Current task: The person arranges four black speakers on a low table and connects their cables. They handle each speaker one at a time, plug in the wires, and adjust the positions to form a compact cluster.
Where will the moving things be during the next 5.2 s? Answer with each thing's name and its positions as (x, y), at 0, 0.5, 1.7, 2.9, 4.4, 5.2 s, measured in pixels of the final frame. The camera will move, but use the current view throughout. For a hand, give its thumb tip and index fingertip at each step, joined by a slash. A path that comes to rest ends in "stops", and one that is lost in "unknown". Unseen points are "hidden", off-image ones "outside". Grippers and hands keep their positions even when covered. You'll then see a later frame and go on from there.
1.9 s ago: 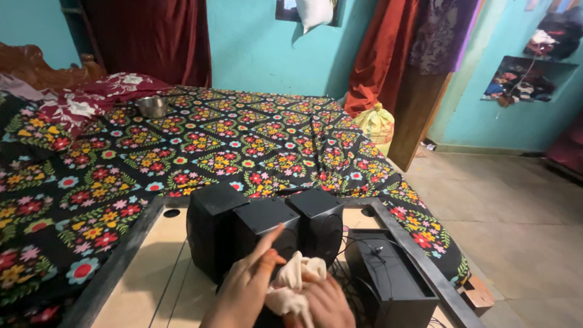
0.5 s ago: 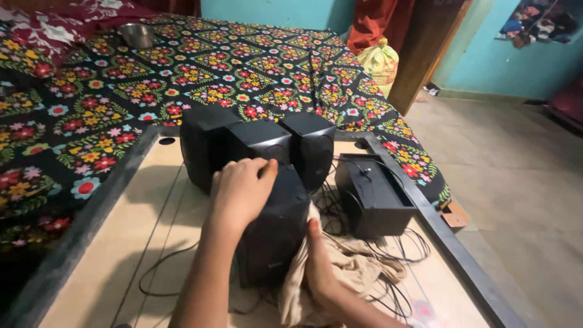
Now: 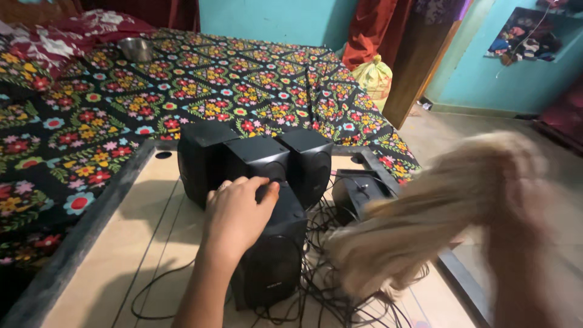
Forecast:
beige cloth: (421, 217) hidden hidden (439, 291) stops
black speaker: (270, 248) (268, 257) (291, 229) (514, 188) (351, 230) (351, 230)
black speaker cable: (323, 278) (323, 278) (323, 278) (260, 182) (367, 203) (316, 218)
left hand: (275, 187)/(266, 184) (280, 271)/(279, 183) (260, 177)/(259, 165) (188, 151)/(204, 152) (288, 231)/(290, 247) (309, 223)/(309, 229)

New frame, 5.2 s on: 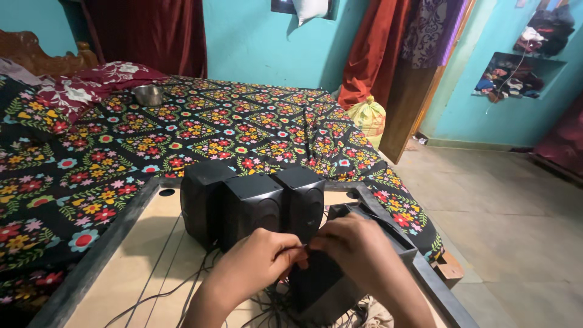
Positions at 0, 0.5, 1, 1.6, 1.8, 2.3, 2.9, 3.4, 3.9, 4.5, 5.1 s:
black speaker cable: (306, 248) (329, 224) (317, 234) (319, 235) (314, 236) (326, 224) (322, 198) (314, 226) (331, 215) (319, 225) (298, 240)
left hand: (298, 253)/(299, 259) (275, 241)/(279, 253) (275, 225)/(287, 212) (304, 235)/(304, 226) (312, 241)/(304, 245) (284, 252)/(280, 270) (267, 211)/(269, 203) (310, 233)/(302, 239) (279, 226)/(276, 231) (279, 238)/(279, 251) (281, 257)/(285, 256)
right hand: (317, 247)/(315, 240) (396, 200)/(383, 190) (361, 215)/(348, 208) (341, 241)/(335, 213) (318, 252)/(318, 234) (387, 204)/(382, 196) (370, 208)/(369, 197) (325, 238)/(325, 223) (395, 201)/(392, 193) (366, 217)/(367, 203) (319, 235)/(314, 232)

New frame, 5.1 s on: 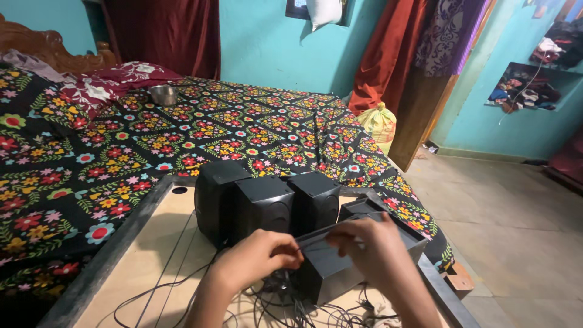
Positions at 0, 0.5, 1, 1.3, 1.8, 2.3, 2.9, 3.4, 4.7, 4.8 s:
black speaker cable: (312, 244) (318, 241) (324, 237) (316, 237) (311, 246) (306, 254) (323, 236) (329, 233) (351, 215) (348, 217)
left hand: (293, 260)/(296, 259) (288, 268)/(292, 265) (301, 271)/(292, 261) (275, 244)/(277, 242) (286, 254)/(278, 243) (289, 251)/(294, 242) (298, 259)/(306, 240) (302, 247)/(300, 244) (234, 246)/(232, 231) (272, 235)/(269, 216)
right hand: (331, 240)/(326, 237) (352, 225)/(348, 222) (364, 224)/(360, 214) (373, 224)/(367, 223) (343, 248)/(342, 222) (325, 253)/(319, 248) (356, 220)/(348, 213) (389, 221)/(379, 207) (417, 208)/(413, 200) (401, 210)/(398, 203)

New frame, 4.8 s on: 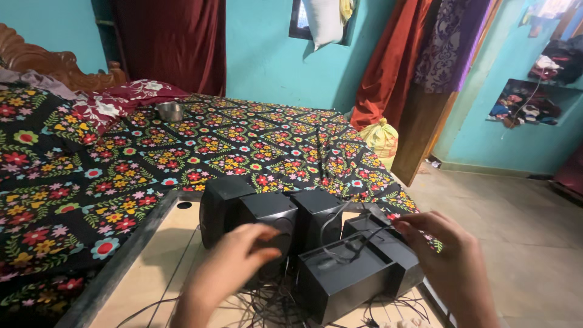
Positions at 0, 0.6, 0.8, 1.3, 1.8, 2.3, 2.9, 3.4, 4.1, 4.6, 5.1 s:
black speaker cable: (351, 235) (342, 242) (340, 245) (344, 242) (332, 247) (321, 252) (300, 212) (300, 243) (269, 213) (359, 238) (298, 229)
left hand: (276, 253)/(273, 233) (315, 260)/(324, 255) (319, 273)/(333, 240) (303, 247)/(331, 223) (296, 243)/(320, 231) (284, 235)/(277, 228) (172, 195)/(153, 168) (281, 226)/(289, 186) (123, 200)/(84, 164) (283, 251)/(264, 211) (267, 261)/(269, 267)
right hand: (404, 229)/(400, 222) (383, 231)/(389, 225) (376, 236)/(381, 231) (375, 237)/(382, 233) (367, 236)/(371, 232) (363, 253)/(362, 239) (415, 244)/(409, 235) (317, 274)/(316, 232) (365, 230)/(376, 227) (332, 262)/(328, 251) (356, 251)/(370, 285)

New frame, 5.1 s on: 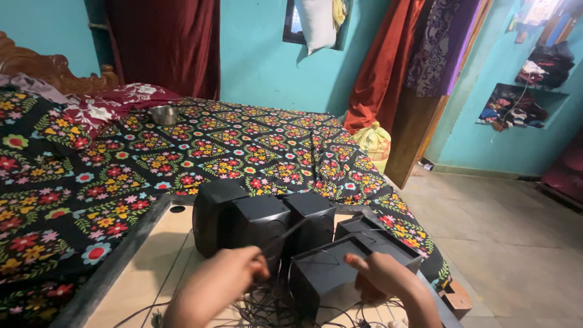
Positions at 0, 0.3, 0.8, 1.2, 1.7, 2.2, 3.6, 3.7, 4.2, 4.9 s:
black speaker: (335, 278) (338, 277) (332, 270) (318, 271) (307, 272) (323, 276) (322, 278) (325, 278) (316, 276) (317, 271)
black speaker cable: (290, 231) (366, 310) stops
left hand: (260, 264)/(262, 271) (258, 246)/(242, 225) (333, 274)/(314, 229) (332, 295)/(294, 218) (327, 295)/(280, 215) (313, 308)/(303, 238) (318, 318)/(286, 250) (315, 316)/(291, 249) (302, 303)/(278, 279) (289, 271)/(282, 254)
right hand: (350, 252)/(364, 287) (367, 257)/(379, 281) (357, 254)/(371, 271) (325, 268)/(338, 270) (323, 289)/(320, 275) (329, 299)/(321, 233) (337, 302)/(352, 237) (340, 304)/(352, 235) (329, 299)/(348, 221) (339, 290)/(347, 238)

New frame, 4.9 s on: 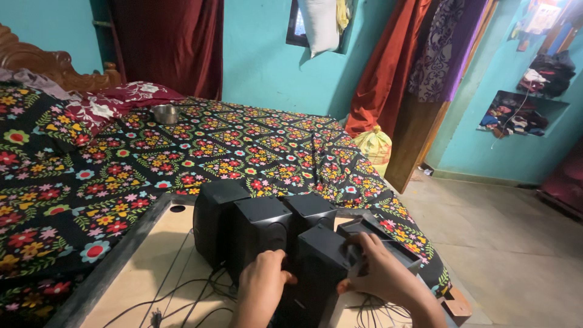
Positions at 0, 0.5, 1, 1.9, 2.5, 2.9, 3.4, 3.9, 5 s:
left hand: (289, 271)/(283, 255) (292, 272)/(283, 267) (312, 302)/(288, 257) (292, 272)/(281, 262) (278, 277)/(274, 270) (312, 303)/(287, 283) (288, 298)/(273, 289) (282, 291)/(273, 285) (294, 303)/(282, 297)
right hand: (340, 292)/(348, 239) (327, 292)/(350, 237) (327, 284)/(356, 252) (339, 281)/(345, 249) (318, 274)/(341, 234) (321, 275)/(344, 242) (341, 303)/(330, 248) (339, 288)/(332, 245) (334, 262)/(341, 251)

